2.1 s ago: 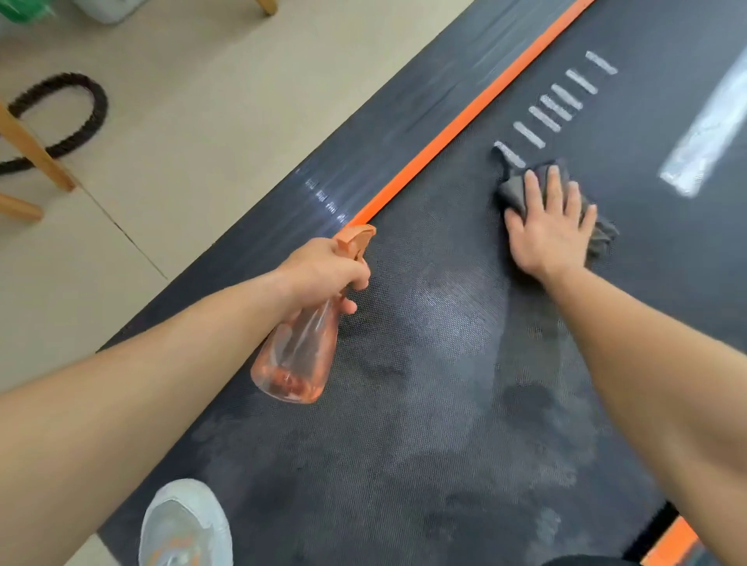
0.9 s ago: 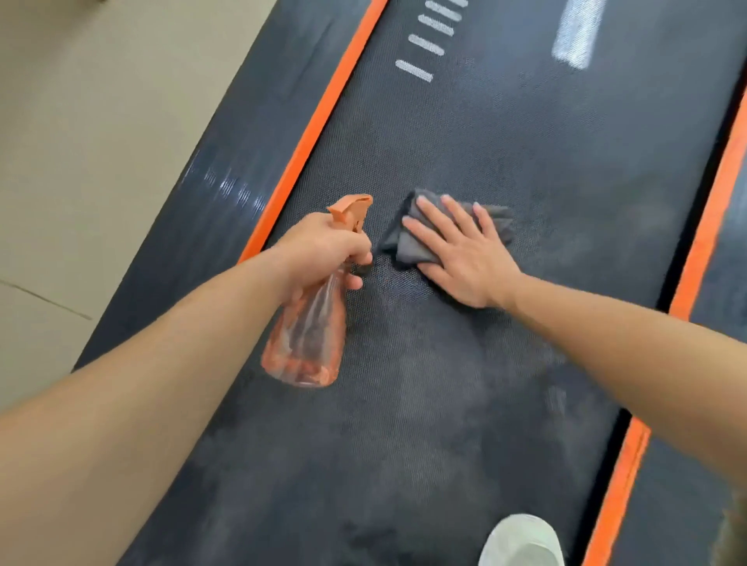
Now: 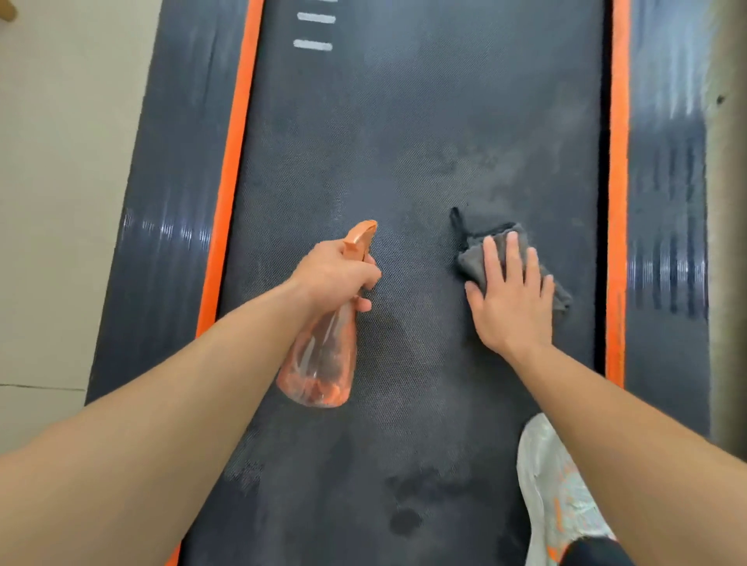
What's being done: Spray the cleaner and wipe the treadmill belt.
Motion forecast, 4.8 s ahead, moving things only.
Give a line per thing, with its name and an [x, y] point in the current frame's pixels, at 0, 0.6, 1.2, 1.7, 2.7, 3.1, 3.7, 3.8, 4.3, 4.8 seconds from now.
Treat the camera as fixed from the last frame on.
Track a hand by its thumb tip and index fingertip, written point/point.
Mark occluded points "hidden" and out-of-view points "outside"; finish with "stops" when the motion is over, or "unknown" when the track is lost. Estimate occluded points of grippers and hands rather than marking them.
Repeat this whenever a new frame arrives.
orange translucent spray bottle: [329, 333] [397, 271] [444, 244] [433, 171] [497, 153] [505, 165] [477, 146] [477, 143] [476, 162] [487, 147]
dark gray cleaning cloth: [508, 266] [513, 303] [514, 297] [543, 127] [492, 247] [511, 232] [562, 90] [564, 67] [561, 74] [543, 160]
left hand: [382, 282]/[383, 262] [447, 233]/[446, 228] [511, 210]/[500, 204] [494, 127]/[479, 125] [574, 123]/[546, 128] [560, 143]/[562, 133] [540, 107]/[516, 109] [537, 108]/[521, 104] [534, 125]/[524, 115] [544, 106]/[538, 99]
right hand: [472, 286]/[496, 244] [476, 315]/[498, 276] [475, 314]/[490, 269] [501, 143]/[511, 105] [470, 281]/[455, 231] [476, 257]/[474, 206] [524, 109]/[528, 72] [526, 83]/[536, 47] [528, 91]/[534, 51] [511, 188]/[515, 145]

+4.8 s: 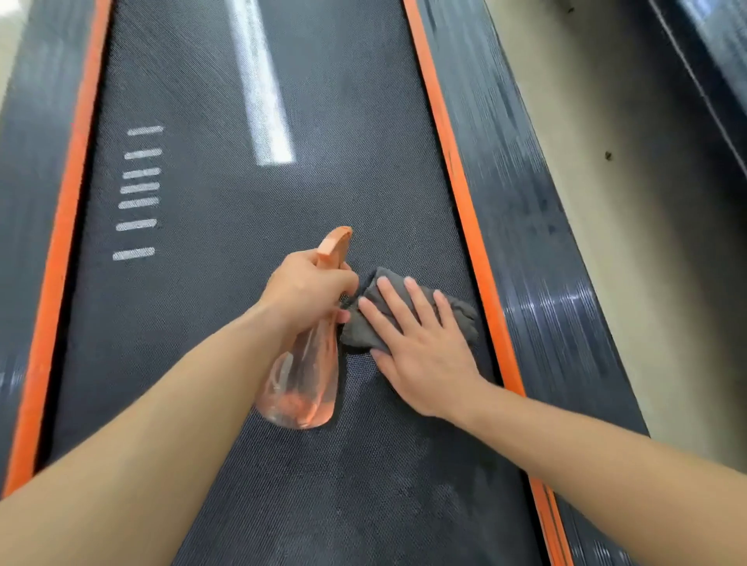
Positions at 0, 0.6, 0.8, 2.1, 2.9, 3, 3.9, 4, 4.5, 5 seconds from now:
orange translucent spray bottle: [309, 347] [279, 385] [295, 437] outside outside outside outside outside outside outside
dark gray cleaning cloth: [404, 313] [388, 373] [415, 428] outside outside outside outside outside outside outside
left hand: [359, 287]/[359, 272] [334, 326]/[340, 298] [343, 371]/[346, 351] outside outside outside outside/[428, 564] outside outside [424, 540]/[424, 525]
right hand: [377, 354]/[370, 304] [370, 424]/[351, 373] [403, 476]/[375, 426] outside outside outside outside outside outside outside

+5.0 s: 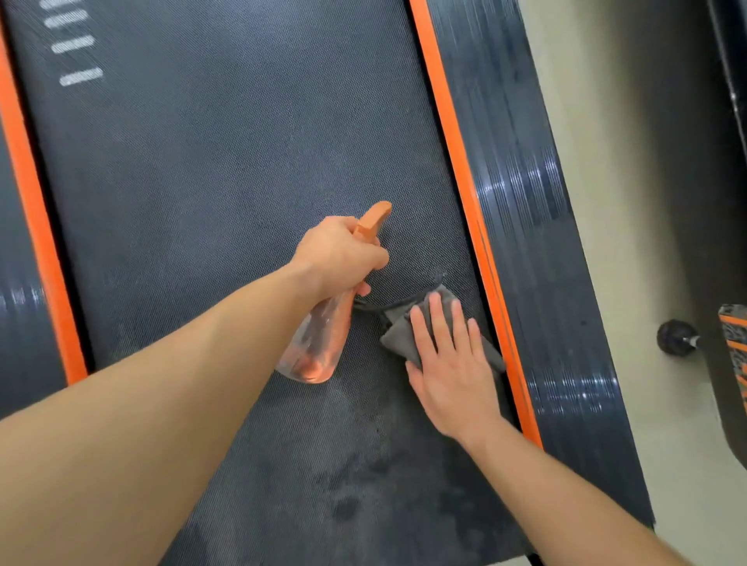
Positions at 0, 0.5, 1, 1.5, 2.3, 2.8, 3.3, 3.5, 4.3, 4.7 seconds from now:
orange translucent spray bottle: [330, 313] [304, 260] [305, 295] [296, 348] [282, 290] [306, 382] [323, 496] [330, 552] [395, 555] [389, 562]
dark gray cleaning cloth: [434, 330] [409, 181] [403, 182] [429, 334] [397, 154] [399, 252] [458, 465] [454, 460] [452, 520] [451, 519]
left hand: [382, 258]/[383, 249] [347, 200]/[343, 190] [346, 230]/[343, 223] [337, 280]/[334, 273] [320, 222]/[316, 213] [347, 315]/[349, 305] [372, 434]/[372, 420] [383, 489]/[381, 477] [456, 507]/[454, 492] [451, 516]/[450, 505]
right hand: [413, 364]/[421, 310] [381, 216]/[405, 163] [378, 204]/[398, 156] [410, 381]/[422, 328] [369, 188]/[392, 134] [381, 276]/[401, 222] [430, 505]/[450, 450] [429, 491]/[446, 440] outside/[441, 503] outside/[442, 509]

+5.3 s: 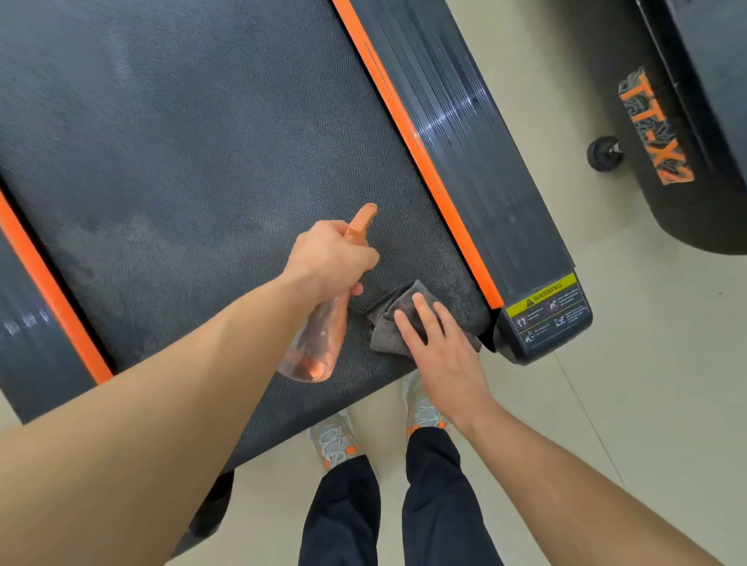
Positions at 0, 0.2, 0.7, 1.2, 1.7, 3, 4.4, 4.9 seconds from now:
orange translucent spray bottle: [327, 313] [316, 305] [277, 276] [295, 291] [326, 337] [350, 366] [341, 410] [294, 416]
dark gray cleaning cloth: [413, 321] [401, 285] [376, 187] [370, 176] [410, 318] [409, 352] [446, 408] [378, 330]
left hand: [368, 252]/[367, 249] [352, 243]/[351, 240] [312, 213]/[311, 208] [327, 229]/[325, 224] [365, 274]/[365, 269] [402, 323]/[403, 317] [394, 372]/[395, 368] [306, 357]/[303, 344]
right hand: [439, 371]/[407, 315] [426, 322]/[398, 280] [376, 241]/[379, 192] [369, 209]/[366, 165] [414, 367]/[409, 313] [410, 386]/[394, 341] [443, 451]/[460, 403] [383, 367]/[388, 321]

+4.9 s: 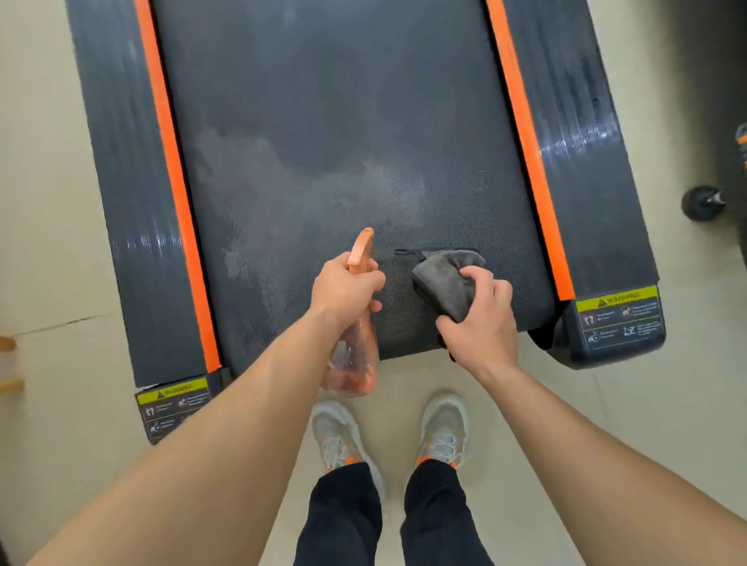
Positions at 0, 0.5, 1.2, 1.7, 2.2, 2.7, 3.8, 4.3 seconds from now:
orange translucent spray bottle: [355, 331] [352, 348] [323, 352] [289, 323] [270, 288] [246, 303] [226, 279] [246, 274]
dark gray cleaning cloth: [449, 282] [463, 293] [435, 282] [410, 191] [330, 275] [329, 271] [326, 128] [325, 127]
left hand: [380, 281]/[381, 269] [381, 294]/[377, 290] [338, 292]/[337, 288] [300, 262]/[292, 251] [285, 227]/[280, 220] [265, 244]/[253, 226] [230, 227]/[225, 225] [252, 216]/[249, 216]
right hand: [444, 318]/[462, 276] [453, 321]/[478, 283] [424, 306]/[452, 268] [388, 218]/[416, 180] [340, 312]/[315, 285] [340, 306]/[320, 281] [333, 158]/[335, 125] [331, 157]/[335, 124]

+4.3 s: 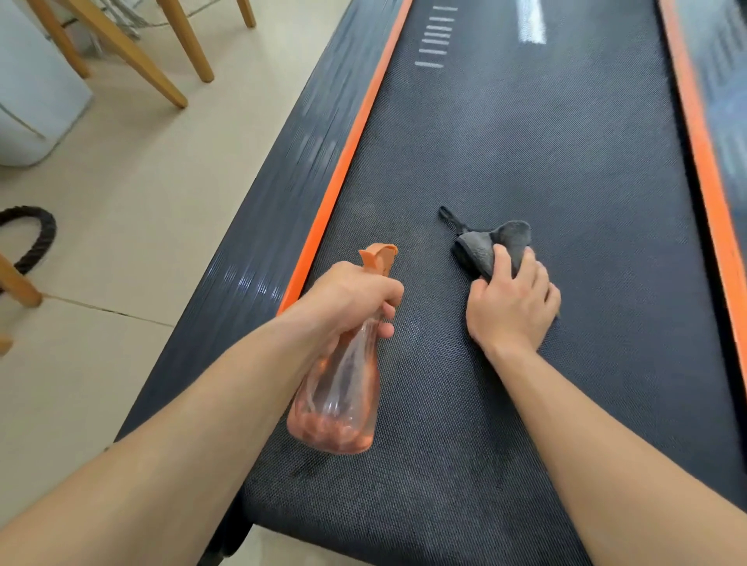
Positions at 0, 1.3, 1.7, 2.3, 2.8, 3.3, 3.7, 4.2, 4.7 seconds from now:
orange translucent spray bottle: [345, 366] [271, 354] [275, 402] [279, 435] [238, 432] [258, 377] [251, 380] [238, 405] [250, 409]
dark gray cleaning cloth: [494, 251] [362, 236] [381, 344] [482, 293] [449, 247] [362, 308] [378, 210] [384, 247] [356, 346]
left hand: [391, 302]/[390, 302] [314, 275]/[308, 267] [331, 326]/[330, 310] [341, 370]/[336, 361] [307, 359]/[313, 343] [304, 306]/[300, 296] [296, 298]/[296, 289] [286, 327]/[291, 306] [309, 343]/[305, 331]
right hand: [486, 282]/[504, 253] [366, 272]/[358, 244] [412, 393]/[387, 346] [477, 327]/[486, 285] [439, 274]/[449, 241] [355, 348]/[349, 309] [375, 237]/[374, 209] [385, 279]/[383, 245] [370, 390]/[352, 344]

